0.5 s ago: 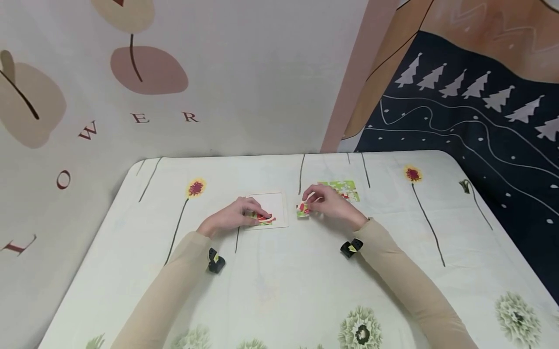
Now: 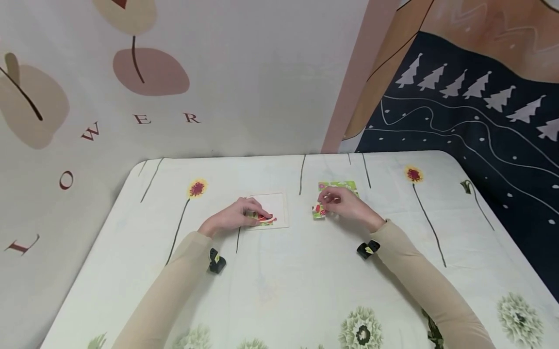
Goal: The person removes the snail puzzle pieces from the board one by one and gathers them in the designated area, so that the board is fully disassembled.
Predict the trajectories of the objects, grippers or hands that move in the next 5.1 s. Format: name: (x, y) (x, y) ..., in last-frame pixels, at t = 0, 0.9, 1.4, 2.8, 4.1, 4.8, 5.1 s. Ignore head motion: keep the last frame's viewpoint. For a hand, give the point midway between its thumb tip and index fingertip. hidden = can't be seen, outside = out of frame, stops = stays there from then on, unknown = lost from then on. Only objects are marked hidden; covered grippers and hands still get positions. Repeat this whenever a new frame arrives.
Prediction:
green corner puzzle piece with red pattern: (319, 211) (343, 211) (355, 210) stops
right hand: (314, 204) (339, 206) (350, 205) (352, 204) (295, 215) (268, 217) (265, 218)

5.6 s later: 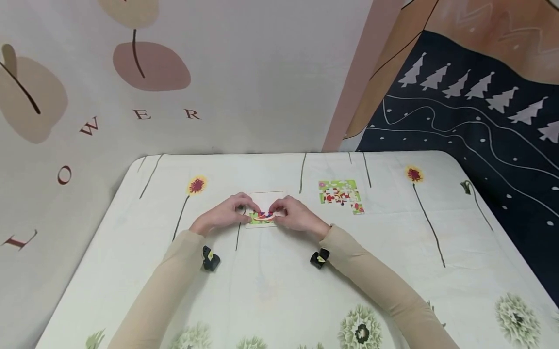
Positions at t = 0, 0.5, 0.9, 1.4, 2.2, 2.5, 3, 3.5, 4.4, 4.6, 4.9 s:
edge puzzle piece with red curved stripe: (266, 218) (266, 217) (266, 218) (267, 216) (280, 216) (289, 215) (305, 213) (322, 211) (342, 209) stops
right hand: (264, 217) (263, 217) (263, 215) (266, 212) (279, 211) (288, 210) (304, 209) (321, 207) (337, 205) stops

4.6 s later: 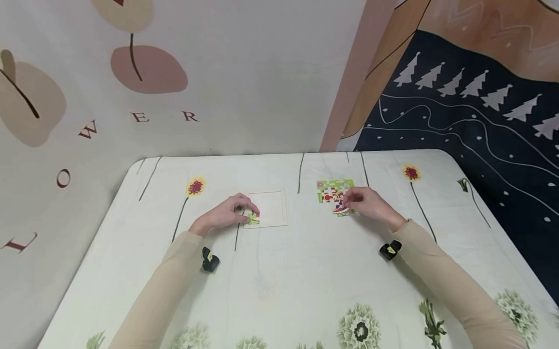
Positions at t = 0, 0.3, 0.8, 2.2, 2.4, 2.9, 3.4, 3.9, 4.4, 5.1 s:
right hand: (337, 205) (338, 204) (338, 204) (325, 203) (313, 205) (286, 211) (271, 212) (255, 212) (248, 212) (247, 214)

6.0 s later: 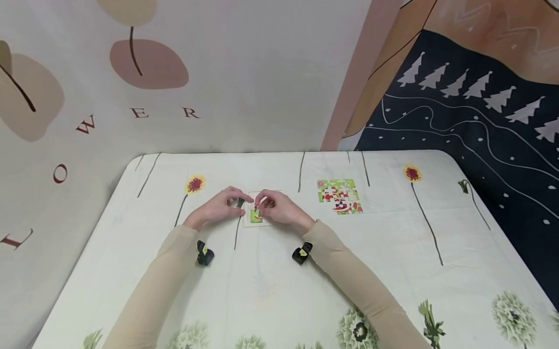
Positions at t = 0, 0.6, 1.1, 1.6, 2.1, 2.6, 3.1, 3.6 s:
mostly green corner puzzle piece: (256, 215) (267, 214) (275, 214) (293, 212) (308, 210) (319, 209) (326, 208) (327, 209)
right hand: (250, 211) (261, 209) (271, 209) (289, 207) (303, 204) (315, 203) (321, 202) (321, 203)

